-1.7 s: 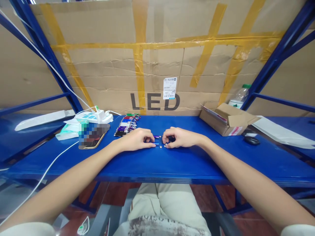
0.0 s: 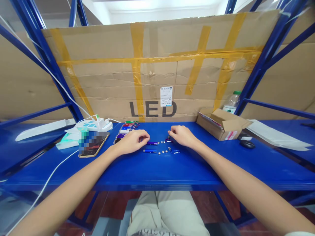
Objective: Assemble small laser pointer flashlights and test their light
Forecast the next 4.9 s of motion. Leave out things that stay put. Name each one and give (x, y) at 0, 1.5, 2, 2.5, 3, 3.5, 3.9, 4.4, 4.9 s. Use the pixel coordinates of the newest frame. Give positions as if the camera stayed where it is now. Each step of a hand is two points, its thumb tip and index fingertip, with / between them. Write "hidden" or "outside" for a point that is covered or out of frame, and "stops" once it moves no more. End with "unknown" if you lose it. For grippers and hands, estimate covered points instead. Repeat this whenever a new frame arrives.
blue laser pointer barrel: (150, 151) (153, 145) stops
left hand: (149, 139)/(149, 141) (154, 145)/(153, 143) (154, 145)/(153, 143) (153, 143)/(152, 141) stops
right hand: (169, 132)/(174, 137) (160, 148)/(162, 150) (162, 155)/(162, 154) (164, 155)/(160, 155) (164, 155)/(162, 154) (161, 151)/(160, 153) (160, 147)/(159, 150) (166, 153)/(162, 150) (165, 152)/(163, 151)

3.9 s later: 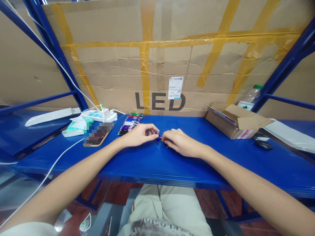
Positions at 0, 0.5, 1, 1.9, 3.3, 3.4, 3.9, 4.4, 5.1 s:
right hand: (166, 141)/(164, 144) (172, 147)/(168, 145) (171, 147)/(169, 146) (175, 152)/(171, 148) (174, 146)/(174, 144) (174, 146)/(174, 144) (173, 150)/(173, 144) (173, 152)/(174, 146) (172, 135)/(172, 137)

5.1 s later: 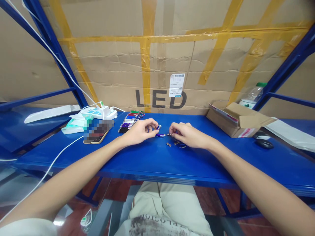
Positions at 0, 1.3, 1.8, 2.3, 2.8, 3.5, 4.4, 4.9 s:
blue laser pointer barrel: (158, 130) (160, 135) stops
silver button battery: (168, 144) hidden hidden hidden hidden hidden (165, 136) (165, 137)
left hand: (159, 132)/(158, 129) (162, 140)/(160, 134) (164, 142)/(164, 138) (164, 142)/(164, 139) (164, 142)/(164, 139) (163, 139)/(163, 135) (163, 141)/(164, 139) (163, 142)/(164, 139)
right hand: (173, 133)/(172, 136) (171, 140)/(168, 136) (167, 136)/(166, 127) (166, 137)/(165, 127) (166, 136)/(165, 128) (173, 145)/(170, 141) (168, 138)/(168, 135) (169, 138)/(167, 135)

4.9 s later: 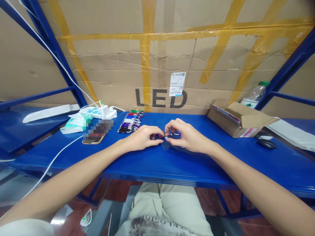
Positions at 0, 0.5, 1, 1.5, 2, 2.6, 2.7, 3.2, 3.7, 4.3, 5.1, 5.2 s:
left hand: (163, 142)/(164, 139) (162, 140)/(163, 136) (164, 142)/(164, 138) (164, 141)/(164, 138) (163, 139)/(164, 136) (162, 138)/(163, 137) (163, 137)/(163, 136) (163, 137)/(162, 136) (162, 137)/(163, 136) (163, 136)/(160, 141) (164, 134)/(164, 137) (165, 133)/(164, 137)
right hand: (169, 139)/(168, 135) (179, 146)/(176, 143) (172, 135)/(171, 131) (169, 136)/(167, 133) (179, 142)/(177, 143) (169, 133)/(167, 133) (169, 134)/(168, 134) (169, 135)/(170, 138) (167, 135)/(170, 138) (167, 136)/(168, 140) (168, 134)/(168, 137) (167, 134)/(168, 138)

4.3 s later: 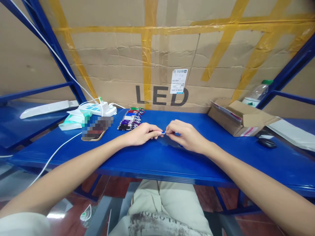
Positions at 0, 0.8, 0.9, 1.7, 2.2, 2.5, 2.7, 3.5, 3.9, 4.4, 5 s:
left hand: (163, 133)/(161, 139) (165, 131)/(164, 134) (165, 131)/(164, 135) (164, 131)/(164, 133) (165, 131)/(162, 138) (163, 131)/(162, 136) (162, 131)/(164, 133) (163, 129)/(159, 136) (163, 133)/(165, 130) stops

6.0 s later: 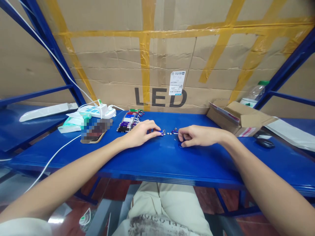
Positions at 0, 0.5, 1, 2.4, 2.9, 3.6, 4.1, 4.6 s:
blue end cap with clip: (181, 145) (181, 145) (174, 142) (169, 128) (167, 132) stops
right hand: (182, 146)/(184, 143) (183, 148)/(184, 145) (177, 145)/(179, 144) (170, 129)/(163, 125) (167, 135)/(168, 135) (167, 131)/(164, 132) stops

